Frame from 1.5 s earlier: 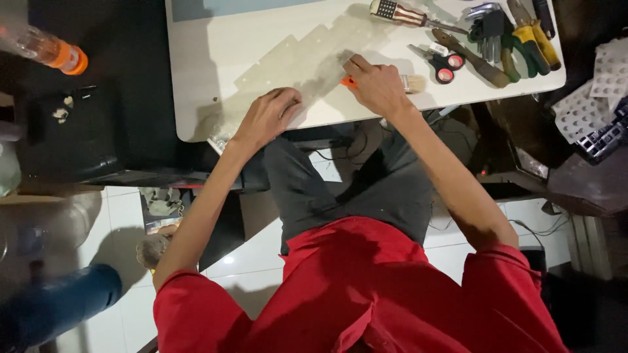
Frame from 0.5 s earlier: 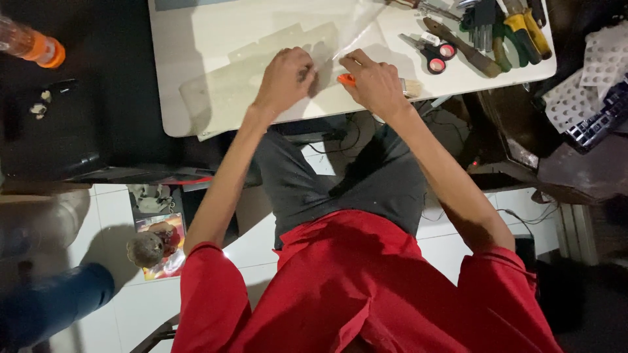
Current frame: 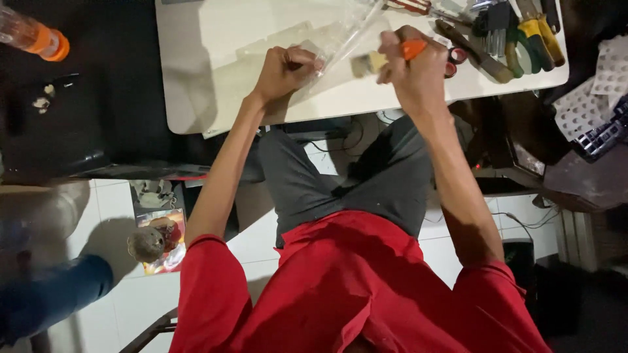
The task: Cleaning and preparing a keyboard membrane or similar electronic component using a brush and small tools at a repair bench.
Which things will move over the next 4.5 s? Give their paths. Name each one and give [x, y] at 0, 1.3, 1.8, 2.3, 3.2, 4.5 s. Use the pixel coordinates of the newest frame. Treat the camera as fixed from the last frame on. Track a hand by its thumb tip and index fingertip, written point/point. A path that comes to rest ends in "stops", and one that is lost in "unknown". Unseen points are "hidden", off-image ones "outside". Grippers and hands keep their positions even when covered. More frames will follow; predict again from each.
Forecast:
transparent keyboard membrane sheet: [304, 67] [300, 66] [304, 70] [306, 66] [300, 67] [289, 79]
small orange-handled paintbrush: [389, 57] [389, 68] [400, 68] [410, 50] [401, 59] [359, 67]
left hand: [320, 65]/[322, 73] [319, 56]/[319, 72] [339, 52]/[338, 40] [323, 53]/[328, 47] [324, 64]/[327, 54] [316, 97]/[312, 71]
right hand: [389, 35]/[383, 58] [388, 72]/[385, 63] [396, 69]/[395, 63] [408, 49]/[405, 46] [387, 59]/[392, 47] [351, 66]/[350, 62]

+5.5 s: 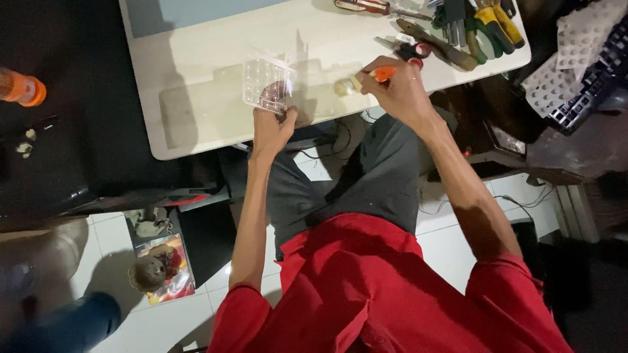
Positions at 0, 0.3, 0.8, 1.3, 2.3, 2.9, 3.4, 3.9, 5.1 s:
transparent keyboard membrane sheet: [267, 95] [268, 93] [267, 93] [267, 92] [250, 102] [289, 55] [295, 58] stops
small orange-handled paintbrush: [365, 80] [355, 62] [375, 61] [394, 63] [332, 61] [372, 95] [357, 116] [372, 89] [340, 97]
left hand: [291, 107]/[290, 88] [290, 109]/[287, 86] [291, 110]/[292, 104] [291, 107]/[290, 85] [283, 131]/[291, 124] [279, 77]/[283, 71] [306, 96]/[287, 86] [282, 78]/[269, 105] [283, 79]/[268, 109]
right hand: [358, 74]/[363, 89] [348, 56]/[351, 62] [375, 55]/[376, 74] [394, 58]/[403, 74] [302, 82]/[329, 74] [338, 86]/[340, 82] [324, 117]/[341, 126] [351, 70]/[349, 87] [338, 99]/[331, 92]

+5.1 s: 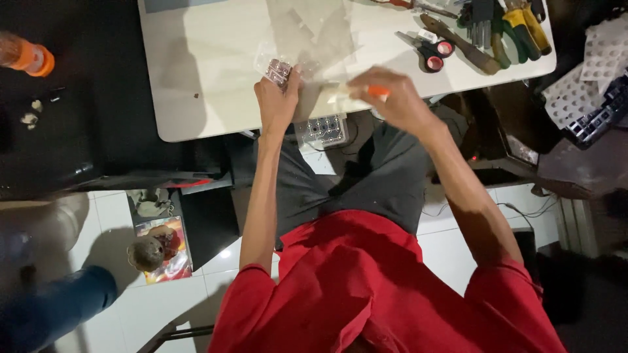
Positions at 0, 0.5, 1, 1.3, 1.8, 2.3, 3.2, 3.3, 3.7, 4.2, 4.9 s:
small orange-handled paintbrush: [357, 92] [374, 54] [378, 64] [352, 115] [358, 84] [375, 96] [346, 82] [324, 103] [321, 123] [343, 109] [340, 97]
left hand: [299, 68]/[281, 98] [295, 69]/[291, 92] [295, 69]/[285, 97] [296, 72]/[294, 80] [302, 76]/[313, 67] [316, 88]/[319, 95] [291, 66]/[306, 58] [290, 65]/[303, 57] [282, 64]/[298, 50] [266, 59]/[276, 58] [265, 78]/[258, 54]
right hand: [355, 93]/[348, 86] [370, 50]/[368, 47] [372, 72]/[372, 55] [352, 122]/[349, 113] [357, 78]/[352, 85] [381, 84]/[371, 90] [339, 91]/[341, 73] [317, 113]/[314, 95] [312, 133]/[308, 120] [337, 109]/[331, 111] [333, 109]/[333, 93]

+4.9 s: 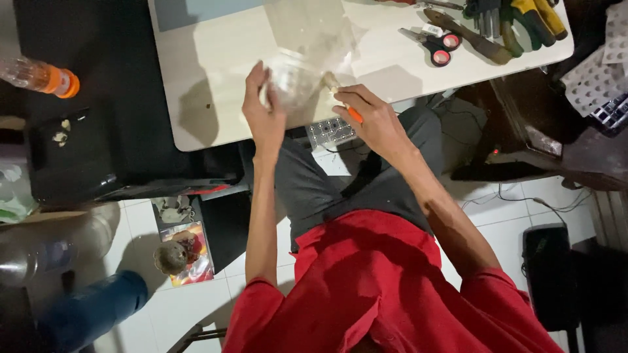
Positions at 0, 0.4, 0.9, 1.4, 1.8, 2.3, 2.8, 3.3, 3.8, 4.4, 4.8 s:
small orange-handled paintbrush: [342, 99] [341, 115] [345, 109] [347, 58] [344, 36] [342, 31] [346, 21] [335, 96] [326, 94] [327, 117] [369, 65]
left hand: [270, 86]/[261, 64] [365, 63]/[330, 43] [332, 41]/[325, 54] [312, 57]/[311, 18] [295, 67]/[297, 56] [295, 60]/[299, 32] [298, 60]/[300, 37] [297, 57]/[299, 36] [299, 57]/[304, 39] [297, 54]/[301, 32] [300, 54]/[306, 32]
right hand: [336, 111]/[335, 96] [341, 114]/[342, 109] [342, 117]/[341, 106] [349, 63]/[342, 52] [345, 36]/[338, 30] [338, 33]/[341, 32] [345, 27]/[344, 21] [335, 106]/[331, 97] [328, 100]/[324, 102] [332, 120]/[330, 114] [367, 51]/[371, 56]

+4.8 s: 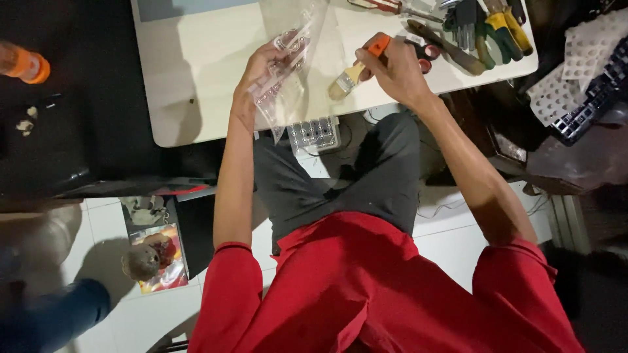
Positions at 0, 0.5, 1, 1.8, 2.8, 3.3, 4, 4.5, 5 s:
transparent keyboard membrane sheet: [302, 59] [300, 61] [306, 61] [320, 60] [308, 62] [299, 59] [299, 58] [298, 59] [298, 65]
small orange-handled paintbrush: [359, 67] [384, 55] [354, 134] [375, 128] [384, 72] [343, 58] [344, 14] [344, 42] [339, 45]
left hand: [289, 54]/[295, 32] [292, 52]/[294, 26] [287, 49]/[284, 1] [356, 77]/[327, 80] [309, 71]/[306, 88] [296, 73]/[307, 73] stops
right hand: [358, 53]/[362, 59] [375, 47]/[375, 57] [324, 133]/[335, 124] [351, 123]/[360, 125] [381, 39]/[371, 66] [340, 64]/[334, 60] [339, 20]/[338, 23] [338, 45]/[338, 46] [339, 48]/[335, 42]

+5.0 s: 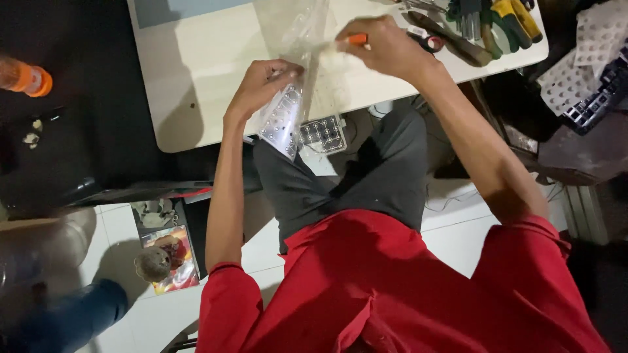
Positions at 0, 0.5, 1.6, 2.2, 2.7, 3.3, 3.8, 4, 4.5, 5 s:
small orange-handled paintbrush: [341, 43] [343, 17] [349, 81] [367, 69] [363, 52] [337, 83] [332, 104] [332, 122] [333, 101] [345, 72]
left hand: [298, 74]/[305, 73] [298, 73]/[301, 71] [295, 73]/[303, 73] [286, 79]/[303, 72] [290, 71]/[306, 69] [300, 67]/[305, 67] [303, 67]/[306, 72] [303, 65]/[308, 68] [303, 67]/[307, 70] [295, 65]/[309, 66]
right hand: [340, 46]/[336, 39] [339, 19]/[340, 14] [343, 87]/[336, 88] [367, 66]/[369, 61] [359, 56]/[359, 53] [333, 84]/[331, 78] [333, 110]/[324, 104] [331, 129]/[327, 128] [332, 112]/[326, 103] [342, 77]/[342, 72]

